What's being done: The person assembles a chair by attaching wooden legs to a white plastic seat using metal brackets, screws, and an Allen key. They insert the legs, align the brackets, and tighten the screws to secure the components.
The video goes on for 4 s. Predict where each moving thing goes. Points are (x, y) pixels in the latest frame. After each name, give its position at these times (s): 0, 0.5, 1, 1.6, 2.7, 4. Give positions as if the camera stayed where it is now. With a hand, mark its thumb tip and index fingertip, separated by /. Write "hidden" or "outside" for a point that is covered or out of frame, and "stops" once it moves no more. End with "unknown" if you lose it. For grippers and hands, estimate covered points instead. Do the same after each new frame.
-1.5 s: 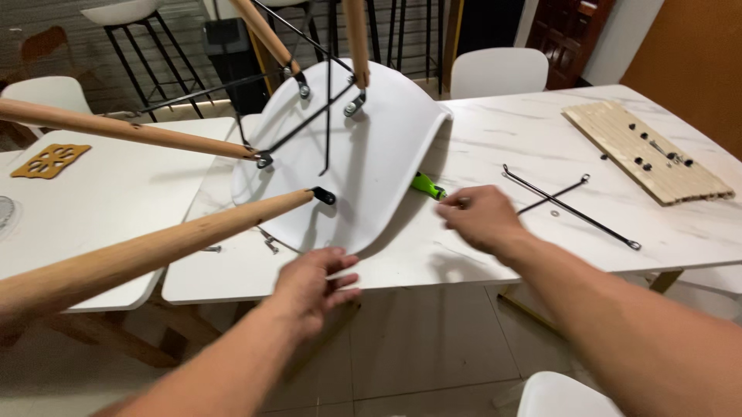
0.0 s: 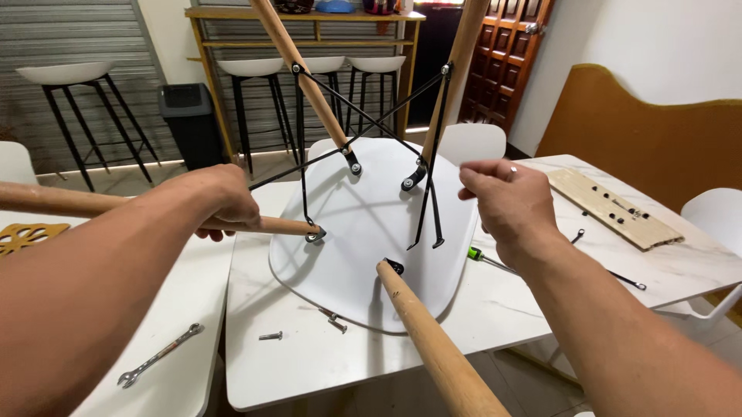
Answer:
wooden chair leg: (122, 208) (149, 222) (138, 236) (162, 233) (269, 299) (253, 334)
white plastic chair seat: (371, 232) (375, 231) (368, 229) (377, 215) stops
left hand: (257, 222)/(239, 223) (265, 233)/(249, 208) (236, 241)/(251, 192) (249, 253)/(252, 259) (339, 210)/(345, 235) (282, 243)/(290, 258)
right hand: (465, 174)/(459, 176) (471, 192)/(467, 190) (447, 123)/(445, 119) (280, 167)/(270, 174) (267, 225)/(259, 228) (233, 292)/(245, 296)

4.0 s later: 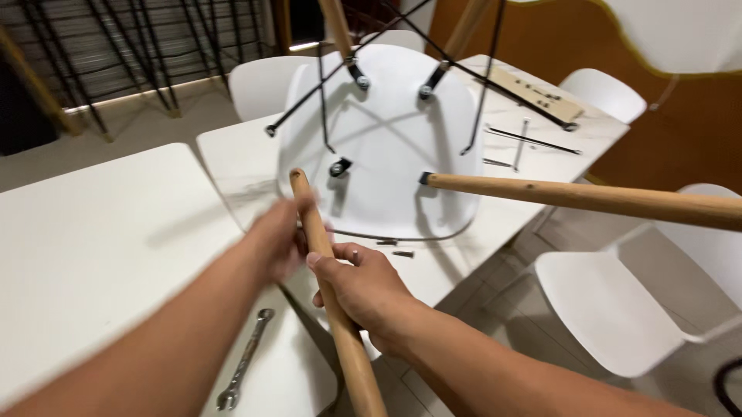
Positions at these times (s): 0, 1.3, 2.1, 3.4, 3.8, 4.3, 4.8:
wooden chair leg: (334, 295) (243, 232) (272, 216) stops
wooden chair leg: (580, 197) (580, 197) (580, 197) (613, 230) (653, 246) (633, 269) (436, 309)
left hand: (308, 195)/(314, 211) (256, 208)/(239, 214) (348, 221)/(337, 212) (389, 186)/(399, 191) (387, 185)/(401, 194) (391, 172)/(414, 186) (353, 228)/(394, 245)
right hand: (313, 257)/(315, 259) (262, 286)/(288, 271) (400, 259)/(400, 263) (496, 182)/(495, 200) (519, 182)/(512, 201) (531, 181)/(507, 209) (372, 235)/(368, 268)

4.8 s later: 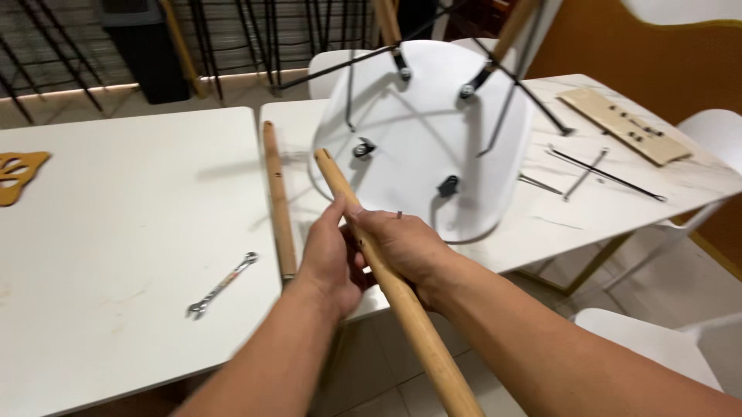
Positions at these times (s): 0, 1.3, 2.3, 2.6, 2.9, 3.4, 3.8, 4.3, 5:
wooden chair leg: (278, 203) (273, 219) (271, 185) stops
wooden chair leg: (397, 290) (290, 205) (290, 180) stops
silver Allen key: hidden hidden (382, 234) (412, 239) (437, 218) (441, 219) (408, 196) (397, 175) (411, 183)
left hand: (343, 197)/(379, 222) (284, 194)/(272, 170) (325, 213)/(321, 193) (403, 205)/(403, 215) (436, 206)/(434, 213) (432, 209)/(426, 211) (374, 160)/(349, 149) (377, 143)/(354, 146) (374, 135)/(358, 140)
right hand: (356, 206)/(346, 237) (301, 214)/(316, 209) (382, 230)/(374, 239) (405, 220)/(401, 223) (445, 213)/(443, 220) (454, 219)/(444, 234) (423, 201)/(416, 213) (408, 181)/(412, 200) (423, 181)/(431, 189)

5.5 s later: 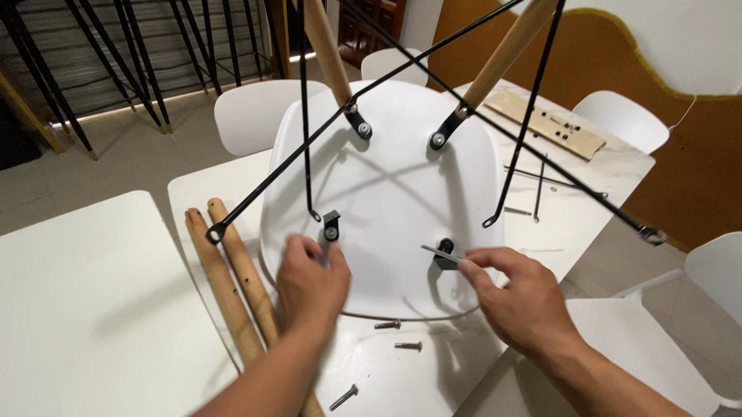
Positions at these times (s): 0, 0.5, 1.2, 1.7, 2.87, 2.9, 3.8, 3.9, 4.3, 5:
silver Allen key: (441, 254) (417, 295) (386, 353) (476, 325) (497, 24) (493, 21) outside outside outside outside
left hand: (340, 247)/(321, 256) (413, 263)/(417, 290) (395, 349)/(387, 382) (467, 309)/(475, 329) outside outside outside/(491, 4) outside/(489, 4) outside/(489, 4) outside/(481, 7)
right hand: (463, 262)/(465, 262) (437, 286)/(433, 302) (480, 314)/(477, 311) (490, 340)/(477, 320) (517, 28)/(504, 41) (516, 24)/(503, 37) outside/(482, 1) outside outside outside

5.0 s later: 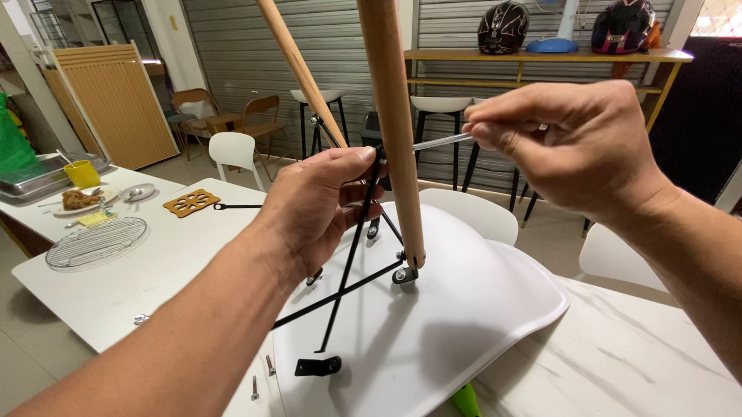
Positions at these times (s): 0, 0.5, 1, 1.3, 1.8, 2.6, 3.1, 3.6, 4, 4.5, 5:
wooden chair leg: (397, 133) (397, 133) (397, 133) (392, 130) (409, 131) (430, 153) (429, 152) (425, 144) (423, 142) (427, 142) (405, 149)
silver Allen key: (444, 141) (452, 132) (458, 138) (447, 140) (445, 152) (446, 158) (456, 152) (456, 148) (459, 135) (455, 138) (445, 145)
left hand: (371, 149)/(381, 161) (371, 147)/(384, 157) (373, 149)/(384, 159) (366, 146)/(373, 156) (375, 147)/(385, 154) (396, 151)/(385, 162) (395, 151)/(383, 160) (393, 151)/(383, 160) (393, 153)/(381, 162) (381, 148)/(384, 155) (361, 152)/(384, 149)
right hand: (481, 131)/(474, 126) (492, 115)/(484, 116) (503, 120)/(479, 122) (494, 125)/(472, 122) (479, 151)/(466, 170) (469, 151)/(474, 165) (483, 151)/(478, 151) (498, 127)/(474, 103) (502, 102)/(485, 107) (503, 107)/(476, 120) (488, 131)/(457, 152)

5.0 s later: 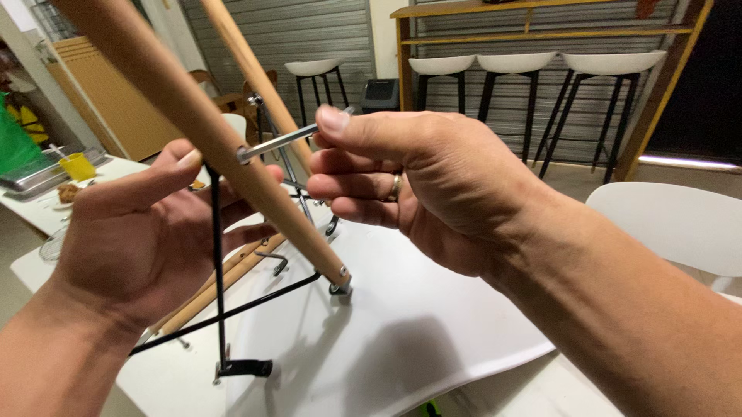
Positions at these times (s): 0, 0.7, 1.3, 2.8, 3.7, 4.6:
wooden chair leg: (226, 151) (230, 156) (225, 155) (233, 129) (229, 150) (225, 136)
silver Allen key: (288, 139) (299, 152) (278, 156) (269, 209) (311, 121) (263, 203)
left hand: (191, 155)/(244, 144) (187, 156)/(225, 159) (189, 151)/(226, 160) (198, 153)/(229, 146) (193, 153)/(228, 153) (199, 148)/(221, 149)
right hand: (331, 118)/(321, 145) (322, 128)/(316, 141) (279, 170)/(280, 202) (270, 139)/(235, 165) (307, 142)/(296, 140) (262, 177)/(249, 191)

